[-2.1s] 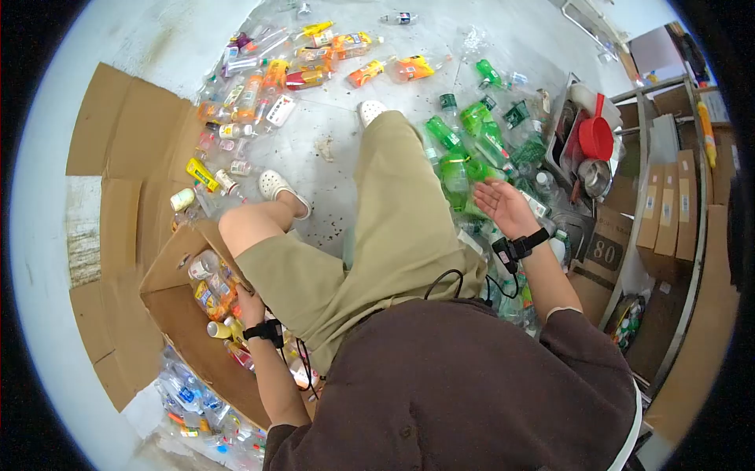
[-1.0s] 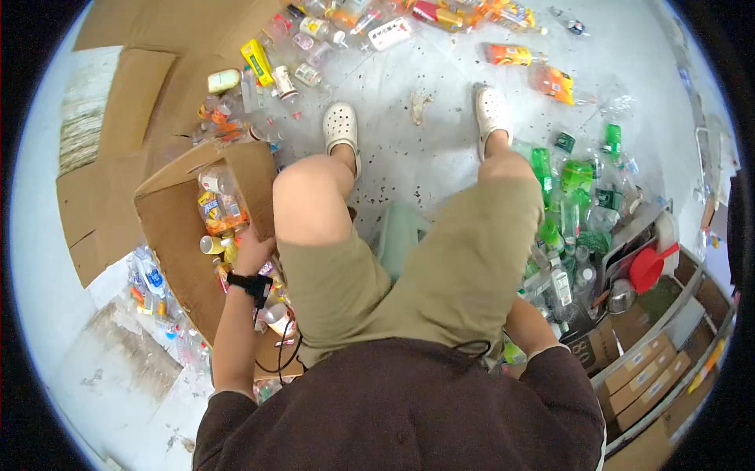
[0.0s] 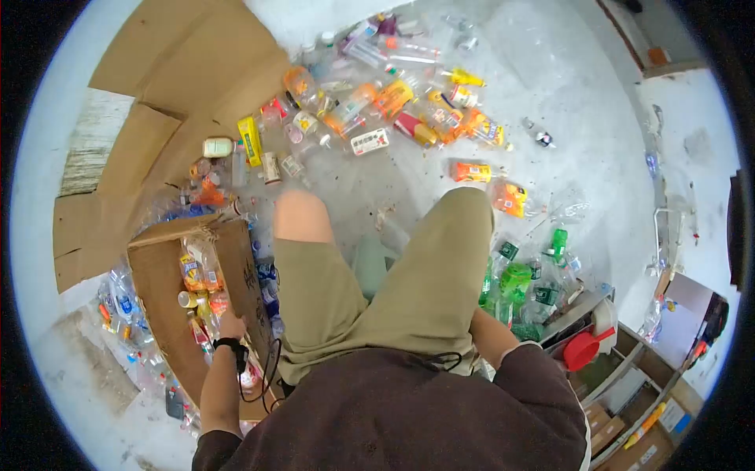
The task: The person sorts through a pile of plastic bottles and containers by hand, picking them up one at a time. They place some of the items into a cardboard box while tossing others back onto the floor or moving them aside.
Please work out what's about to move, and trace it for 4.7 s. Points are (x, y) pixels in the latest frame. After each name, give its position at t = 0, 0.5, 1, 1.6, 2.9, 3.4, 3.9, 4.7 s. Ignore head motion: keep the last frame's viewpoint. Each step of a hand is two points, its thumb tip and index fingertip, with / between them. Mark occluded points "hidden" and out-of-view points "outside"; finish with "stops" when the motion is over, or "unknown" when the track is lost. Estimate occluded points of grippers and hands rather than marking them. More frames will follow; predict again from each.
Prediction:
open cardboard box: (198, 309) (203, 302) (216, 289) stops
clear bottle with pale pink label: (294, 134) (294, 134) (294, 134) (294, 134) (165, 252) (208, 308) (187, 237) (194, 235)
left hand: (244, 319)/(234, 303) (244, 311)/(237, 303) (250, 310)/(239, 288) (304, 162)/(300, 148) (189, 274)/(153, 253) (224, 325)/(198, 312) (199, 257)/(182, 243) (316, 187)/(316, 177)
right hand: (435, 289)/(434, 283) (511, 282)/(507, 277) (516, 245)/(510, 240) (378, 88)/(366, 87) (372, 95)/(359, 93) (395, 103)/(385, 102) (394, 108)/(387, 107) (348, 96)/(338, 95)

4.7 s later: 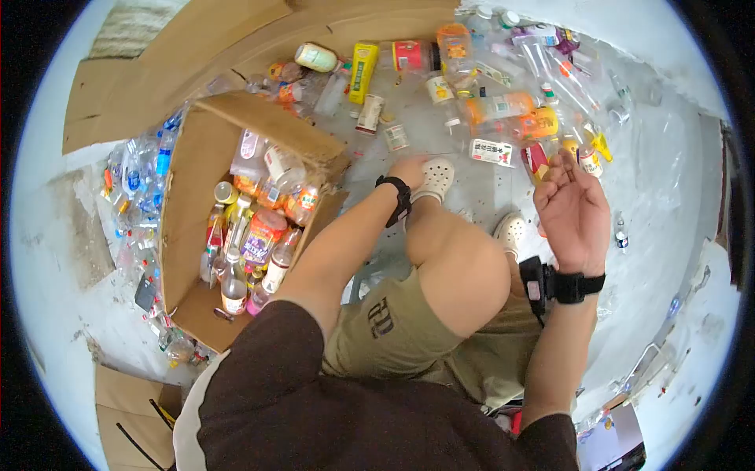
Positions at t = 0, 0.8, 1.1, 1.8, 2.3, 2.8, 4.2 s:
small clear bottle with white-green label: (396, 138) (303, 114) (233, 204) (268, 201) stops
bottle with white and maroon label: (369, 114) (369, 114) (369, 114) (369, 114) (369, 114) (394, 118) (560, 140)
left hand: (422, 173)/(425, 159) (297, 196)/(305, 172) (257, 221)/(252, 207) (373, 176)/(382, 148) (367, 148)/(347, 137) (395, 148)/(380, 145) (419, 103)/(395, 86)
right hand: (580, 170)/(566, 152) (567, 154)/(551, 137) (564, 153)/(550, 137) (578, 160)/(565, 142) (599, 180)/(584, 156) (591, 169)/(574, 149) (553, 153)/(568, 125)

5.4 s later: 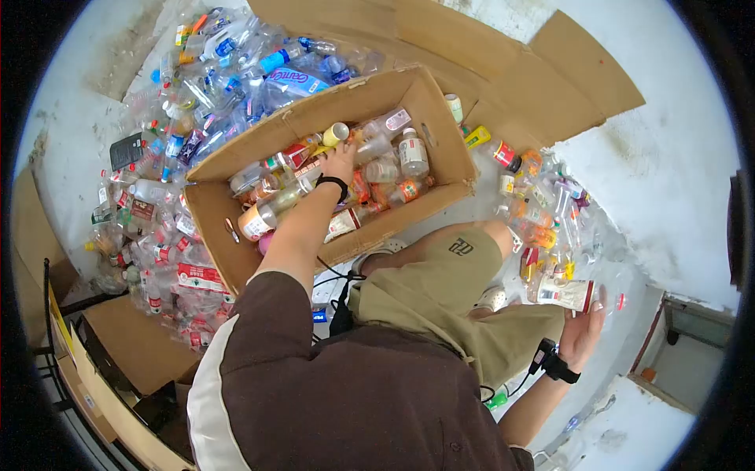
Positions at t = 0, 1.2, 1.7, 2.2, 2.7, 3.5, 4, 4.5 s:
bottle with white and maroon label: (566, 294) (341, 149) (344, 145) stops
clear bottle with black lettering on white label: (514, 240) (514, 240) (514, 240) (514, 240) (514, 240) (510, 239) (518, 245) (476, 145)
large bottle with yellow-orange label: hidden (514, 351) (514, 351) (514, 351) (514, 351) (513, 350) (513, 351) (528, 372)
left hand: (344, 159)/(348, 140) (312, 164)/(304, 158) (376, 169)/(376, 154) (486, 257)/(497, 248) (539, 272)/(543, 267) (496, 240)/(507, 223) (512, 243)/(506, 231) (447, 153)/(441, 132)
right hand: (598, 304)/(601, 284) (573, 336)/(577, 318) (557, 382)/(559, 373) (531, 390)/(531, 384) (515, 361)/(512, 358) (515, 352)/(506, 348) (519, 356)/(512, 349) (532, 377)/(524, 367)

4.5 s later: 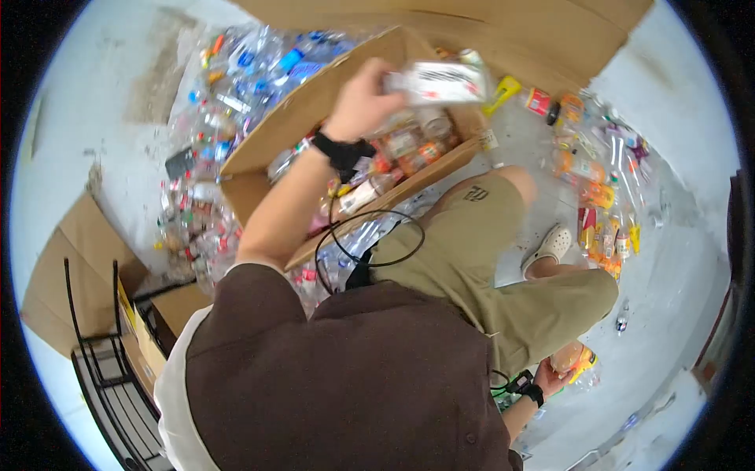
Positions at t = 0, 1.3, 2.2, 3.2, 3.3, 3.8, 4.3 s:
clear bottle with black lettering on white label: (442, 84) (315, 192) stops
large bottle with yellow-orange label: (573, 360) (453, 190) (273, 171) (279, 173) stops
bottle with red and gold label: (586, 226) (586, 226) (586, 226) (586, 226) (586, 226) (584, 232) (563, 215)
large orange drink bottle with blue lettering: (607, 244) (607, 244) (607, 244) (607, 244) (607, 244) (607, 242) (595, 283)
left hand: (402, 99)/(393, 80) (417, 239)/(428, 168) (302, 163)/(287, 156) (578, 202)/(590, 199) (585, 216)/(595, 214) (589, 220)/(602, 223) (558, 219)/(570, 210)
right hand: (575, 367)/(570, 353) (445, 257)/(481, 209) (604, 347)/(610, 325) (585, 307)/(583, 304) (590, 292)/(589, 291) (599, 257)/(612, 255) (587, 295)/(592, 301)

